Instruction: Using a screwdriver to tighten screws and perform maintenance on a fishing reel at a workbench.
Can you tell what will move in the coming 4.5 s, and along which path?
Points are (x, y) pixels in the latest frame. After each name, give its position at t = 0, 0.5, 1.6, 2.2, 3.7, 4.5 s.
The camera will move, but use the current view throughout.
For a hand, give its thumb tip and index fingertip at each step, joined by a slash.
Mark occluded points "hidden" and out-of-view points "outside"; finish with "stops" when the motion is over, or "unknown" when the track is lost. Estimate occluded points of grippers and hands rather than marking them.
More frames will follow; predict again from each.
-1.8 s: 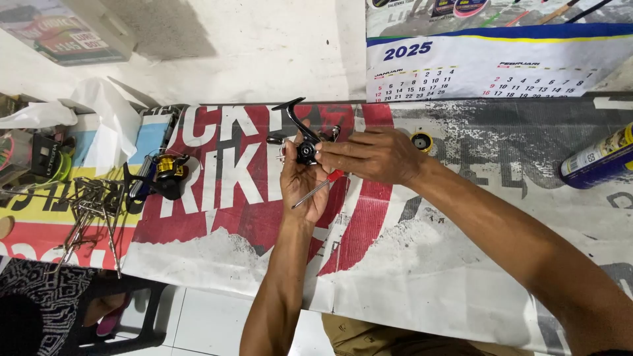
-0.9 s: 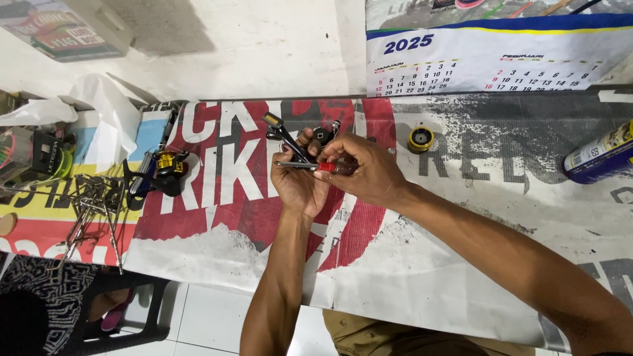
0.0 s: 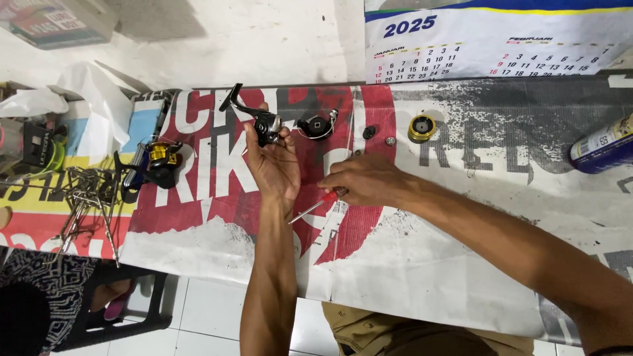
black fishing reel body: (265, 126) (271, 127) (310, 134) stops
screwdriver with red and clear handle: (328, 198) (324, 208) (344, 137) (347, 126) (352, 127) (361, 107)
left hand: (243, 126)/(266, 120) (250, 125)/(277, 109) (290, 127)/(317, 123) (289, 127)/(313, 121) (291, 130)/(316, 119) (296, 129)/(312, 108)
right hand: (339, 194)/(329, 192) (332, 193)/(330, 193) (331, 135)/(330, 127) (328, 133)/(325, 127) (329, 134)/(325, 127) (332, 128)/(336, 118)

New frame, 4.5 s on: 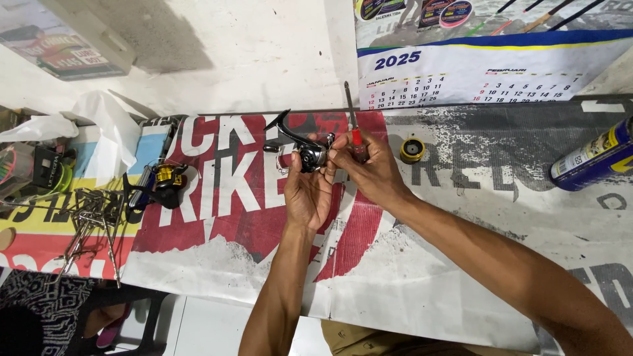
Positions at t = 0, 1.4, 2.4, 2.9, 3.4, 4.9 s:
screwdriver with red and clear handle: (355, 133) (377, 167) (376, 168) (379, 167) (379, 175) (385, 180)
left hand: (296, 153)/(310, 134) (286, 154)/(307, 136) (286, 155)/(307, 137) (288, 156)/(308, 138) (293, 158)/(307, 143) (303, 161)/(319, 146)
right hand: (328, 152)/(332, 142) (396, 181)/(380, 165) (394, 179)/(377, 162) (395, 181)/(383, 159) (394, 189)/(394, 179) (399, 199)/(399, 174)

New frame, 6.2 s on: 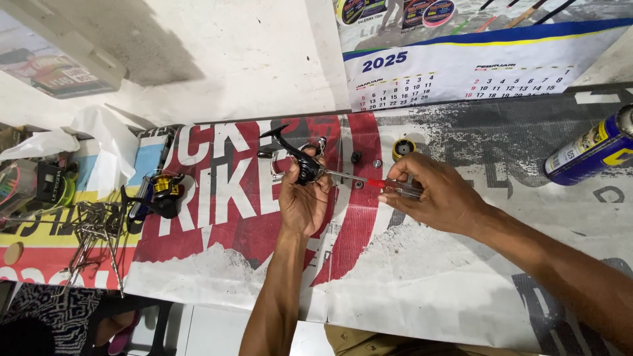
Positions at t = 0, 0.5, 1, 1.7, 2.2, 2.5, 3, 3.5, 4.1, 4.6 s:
black fishing reel body: (308, 168) (308, 169) (310, 168) (311, 171) (317, 172) (311, 169) (344, 180) (356, 188) (361, 198) (362, 196)
screwdriver with red and clear handle: (375, 183) (375, 182) (377, 182) (378, 189) (398, 195) (463, 162) (485, 167) (488, 172) stops
left hand: (293, 166)/(308, 150) (292, 165)/(308, 150) (295, 166)/(312, 151) (301, 168)/(313, 152) (307, 172)/(319, 158) (325, 173)/(317, 156) (365, 188)/(348, 170) (368, 188)/(366, 175) (376, 202)/(374, 180) (362, 202)/(364, 185)
right hand: (387, 198)/(392, 179) (393, 194)/(396, 188) (394, 186)/(394, 192) (385, 199)/(374, 186) (396, 197)/(391, 201) (458, 172)/(453, 151) (474, 176)/(478, 154) (455, 196)/(452, 164) (368, 210)/(358, 196) (365, 198)/(359, 197)

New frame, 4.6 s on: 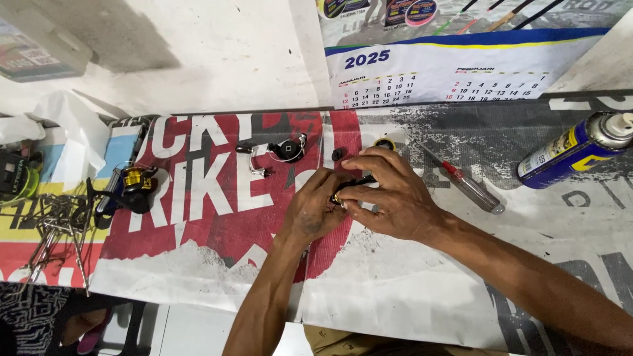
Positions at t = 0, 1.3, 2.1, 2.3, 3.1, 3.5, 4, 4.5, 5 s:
black fishing reel body: (341, 195) (341, 188) (337, 192) (337, 193) (335, 185) (331, 188) (350, 204) (343, 198) (340, 190)
left hand: (341, 201)/(343, 185) (330, 200)/(351, 176) (341, 190)/(354, 176) (339, 193)/(353, 177) (355, 208)/(338, 150) (344, 190)/(342, 173) (365, 213)/(354, 195) (357, 205)/(348, 186) (356, 194)/(345, 176)
right hand: (343, 198)/(336, 197) (367, 198)/(355, 185) (379, 235)/(352, 221) (378, 237)/(352, 223) (375, 237)/(353, 224) (367, 248)/(350, 217) (408, 164)/(401, 151) (408, 165)/(402, 156) (402, 169)/(399, 159)

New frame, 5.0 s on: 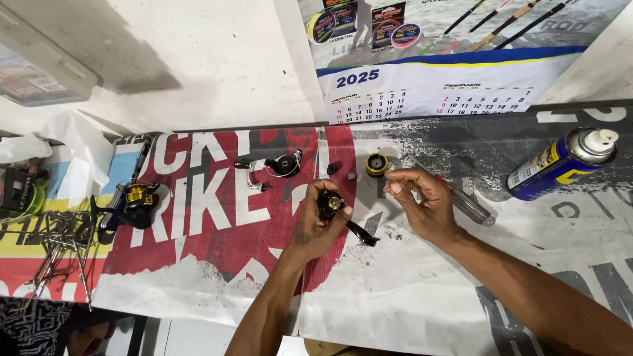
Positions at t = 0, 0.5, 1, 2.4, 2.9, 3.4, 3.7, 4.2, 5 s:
black fishing reel body: (331, 205) (292, 188) (257, 191) (229, 196) (235, 195) (321, 208) (326, 209) (323, 210) (220, 192)
left hand: (346, 208)/(335, 191) (296, 185)/(290, 175) (257, 187)/(262, 176) (223, 192)/(232, 181) (234, 192)/(240, 182) (337, 214)/(333, 198) (341, 212)/(333, 197) (338, 214)/(331, 200) (217, 199)/(218, 177)
right hand: (389, 184)/(386, 173) (416, 160)/(416, 145) (414, 163)/(414, 148) (406, 168)/(407, 155) (401, 171)/(401, 158) (397, 174)/(397, 161) (396, 176)/(396, 164) (394, 178)/(395, 165) (392, 167)/(391, 149)

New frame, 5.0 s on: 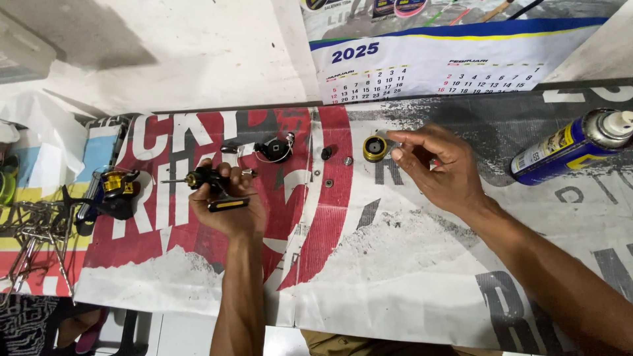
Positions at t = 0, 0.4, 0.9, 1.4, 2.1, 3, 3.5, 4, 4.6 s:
black fishing reel body: (208, 181) (192, 200) (337, 269) (449, 290) (349, 172) (347, 174) stops
left hand: (205, 189)/(205, 165) (184, 209)/(192, 180) (344, 296)/(354, 255) (442, 309)/(470, 285) (352, 186)/(349, 137) (347, 184)/(350, 156) (351, 186)/(354, 159) (346, 185)/(351, 156) (348, 188)/(356, 157)
right hand: (395, 153)/(395, 134) (377, 161)/(369, 141) (381, 151)/(372, 131) (446, 192)/(430, 176) (424, 180)/(429, 177) (378, 185)/(359, 173) (377, 178)/(359, 163) (368, 183)/(352, 157) (362, 188)/(354, 169)

